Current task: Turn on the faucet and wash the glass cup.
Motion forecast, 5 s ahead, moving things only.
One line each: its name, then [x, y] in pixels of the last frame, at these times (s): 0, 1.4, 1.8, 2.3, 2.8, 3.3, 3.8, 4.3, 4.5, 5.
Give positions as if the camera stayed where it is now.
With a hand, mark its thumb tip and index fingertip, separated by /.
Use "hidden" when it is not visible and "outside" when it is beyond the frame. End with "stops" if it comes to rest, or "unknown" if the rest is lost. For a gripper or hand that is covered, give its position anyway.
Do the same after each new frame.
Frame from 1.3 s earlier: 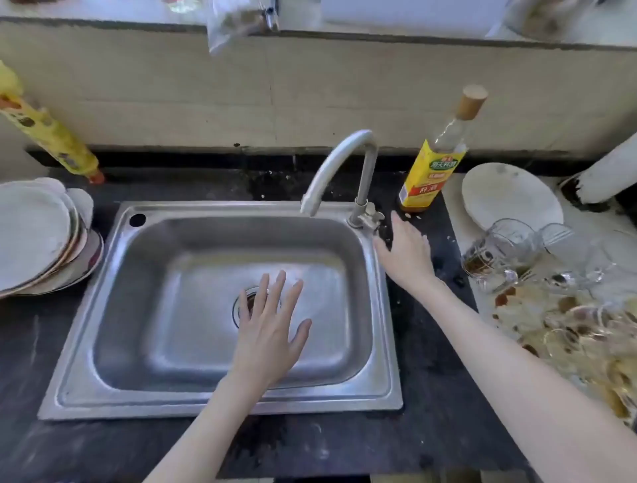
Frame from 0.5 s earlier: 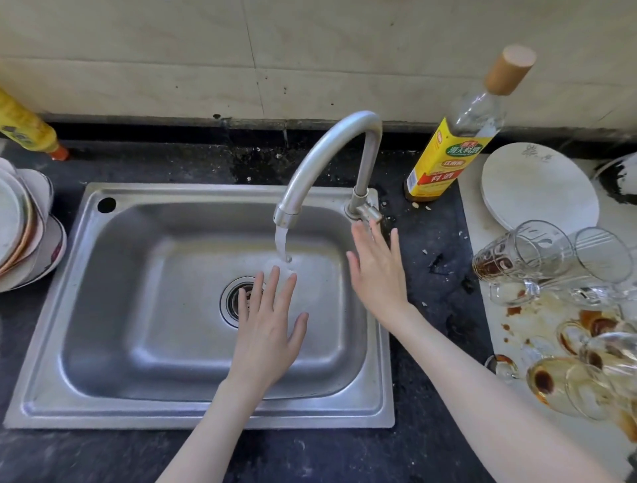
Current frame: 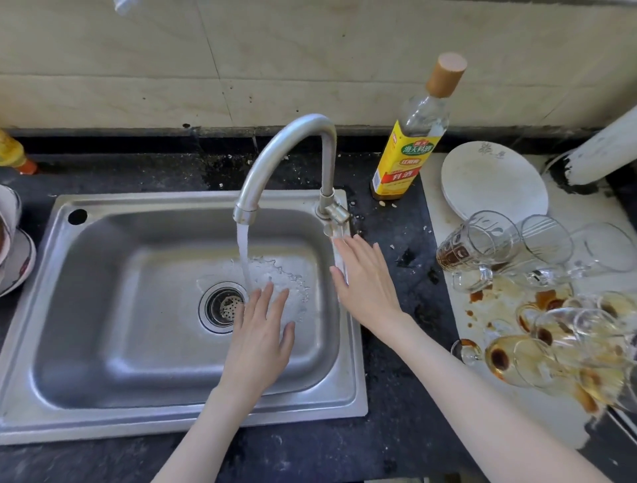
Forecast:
clear patterned glass mug with handle: [478, 244] [482, 261] [445, 254] [394, 276] [257, 293] [258, 299] [256, 303] [256, 299] [262, 306] [264, 309]
left hand: [290, 324]/[284, 300] [454, 254]/[457, 214] [418, 260]/[417, 251] [362, 275]/[370, 281] [218, 290]/[231, 295] [229, 287]/[241, 291] [226, 281]/[227, 269] [226, 277]/[246, 282] [235, 283]/[243, 277] [226, 284]/[242, 300]
right hand: [335, 263]/[336, 232] [450, 260]/[440, 252] [467, 264]/[468, 262] [427, 255]/[418, 243] [256, 287]/[260, 265] [259, 267]/[239, 283] [246, 287]/[249, 287] [235, 331]/[258, 278] [237, 319]/[255, 280] [252, 278]/[240, 311]

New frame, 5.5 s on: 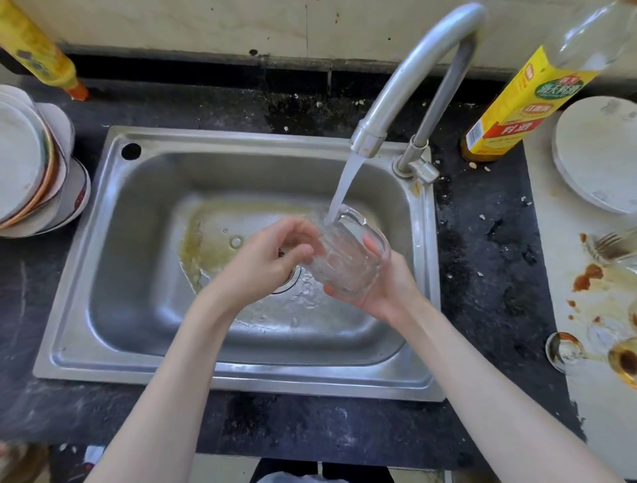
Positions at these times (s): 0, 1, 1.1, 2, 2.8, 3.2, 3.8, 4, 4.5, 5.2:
clear patterned glass mug with handle: [343, 254] [324, 251] [315, 251] [318, 225] [303, 254] [297, 255] [294, 255] [298, 257] [299, 234] [322, 235]
left hand: [311, 245]/[321, 242] [304, 211]/[295, 223] [285, 198]/[281, 227] [290, 207]/[287, 203] [297, 207]/[277, 206] [293, 207]/[280, 210] [282, 201]/[275, 216] [283, 202]/[272, 215] [264, 185]/[293, 202] [285, 190]/[283, 186]
right hand: [356, 232]/[326, 238] [339, 237]/[329, 246] [340, 229]/[329, 249] [355, 216]/[334, 228] [338, 201]/[325, 242] [338, 205]/[332, 246] [316, 231]/[307, 242] [327, 230]/[326, 244] [333, 198]/[329, 234] [348, 219]/[342, 206]

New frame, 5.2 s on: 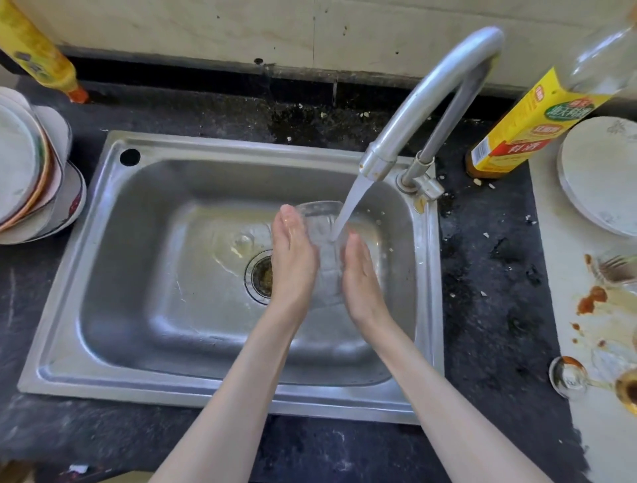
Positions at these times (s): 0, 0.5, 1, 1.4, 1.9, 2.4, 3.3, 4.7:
clear patterned glass mug with handle: [323, 251] [346, 249] [345, 244] [341, 249] [337, 272] [355, 246] [343, 246] [333, 269]
left hand: [288, 205]/[285, 199] [337, 233]/[307, 202] [328, 240]/[327, 221] [315, 237]/[329, 233] [294, 236]/[304, 230] [309, 255]/[311, 233] [316, 269]/[324, 298] [351, 252]/[369, 252]
right hand: [351, 236]/[345, 221] [358, 217]/[337, 223] [357, 219]/[339, 220] [352, 217]/[339, 221] [339, 253]/[345, 246] [374, 218]/[345, 230] [363, 240]/[329, 247] [368, 243]/[354, 238]

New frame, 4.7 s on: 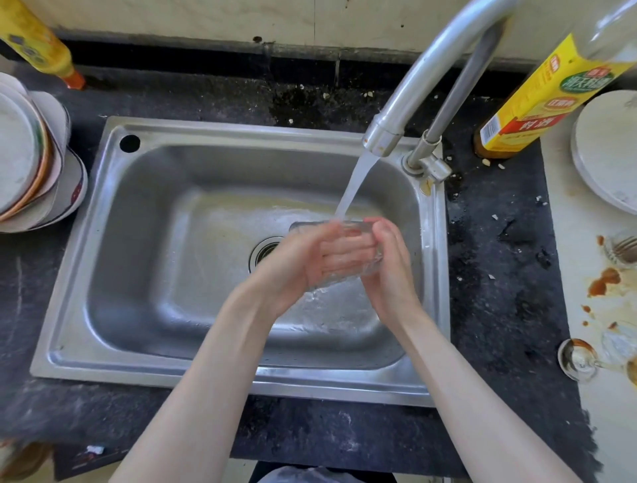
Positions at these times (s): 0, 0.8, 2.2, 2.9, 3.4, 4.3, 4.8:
clear patterned glass mug with handle: [337, 253] [345, 237] [334, 232] [342, 253] [333, 237] [339, 240] [331, 237]
left hand: [356, 235]/[374, 235] [380, 250]/[386, 254] [330, 217]/[356, 219] [380, 222]/[384, 242] [359, 249]/[370, 241] [345, 260]/[373, 224] [346, 245]/[351, 229]
right hand: [373, 226]/[358, 222] [379, 217]/[361, 213] [353, 237]/[342, 218] [379, 219]/[345, 227] [376, 211]/[342, 208] [362, 207]/[335, 218] [348, 199]/[341, 213]

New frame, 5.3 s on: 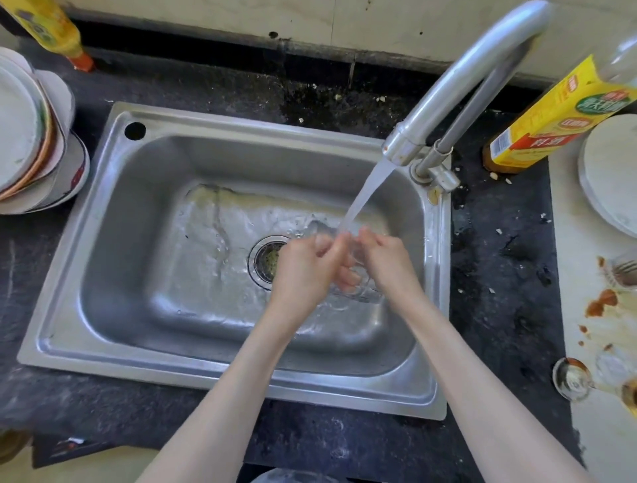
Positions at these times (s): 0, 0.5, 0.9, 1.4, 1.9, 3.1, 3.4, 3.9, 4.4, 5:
clear patterned glass mug with handle: [344, 259] [340, 251] [335, 249] [344, 231] [346, 251] [358, 284] [358, 297] [341, 275] [352, 262] [384, 298]
left hand: [345, 230]/[352, 264] [332, 217]/[342, 253] [367, 255]/[336, 281] [374, 254]/[314, 191] [364, 285]/[333, 212] [330, 278]/[315, 257] [348, 337]/[379, 257] [362, 295]/[330, 228] [366, 286]/[334, 222] [385, 310]/[362, 240]
right hand: [363, 221]/[344, 245] [368, 233]/[347, 251] [345, 246]/[334, 251] [364, 225]/[332, 221] [357, 230]/[351, 221] [398, 245]/[392, 241] [396, 275]/[404, 265] [433, 222]/[415, 225] [476, 180]/[451, 171] [415, 234]/[400, 213]

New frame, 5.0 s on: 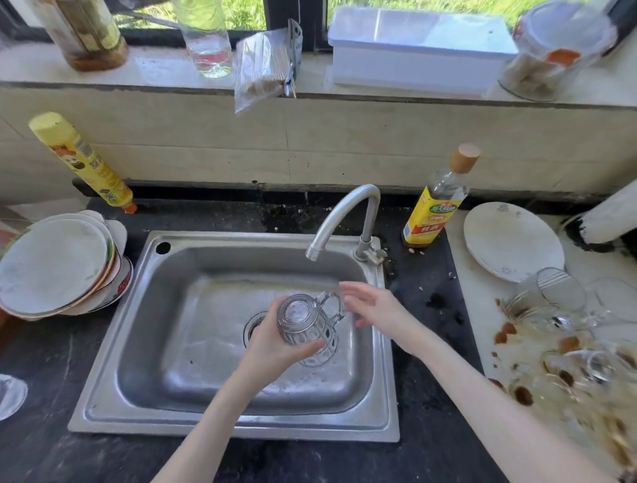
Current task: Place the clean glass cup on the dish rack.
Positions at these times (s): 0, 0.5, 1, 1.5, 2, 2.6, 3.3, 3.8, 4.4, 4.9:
clear patterned glass mug with handle: [308, 329] [370, 411] hidden hidden hidden hidden hidden hidden hidden hidden
left hand: [325, 345]/[307, 303] [369, 416]/[382, 352] outside unknown
right hand: [341, 296]/[334, 284] [408, 362]/[418, 397] unknown

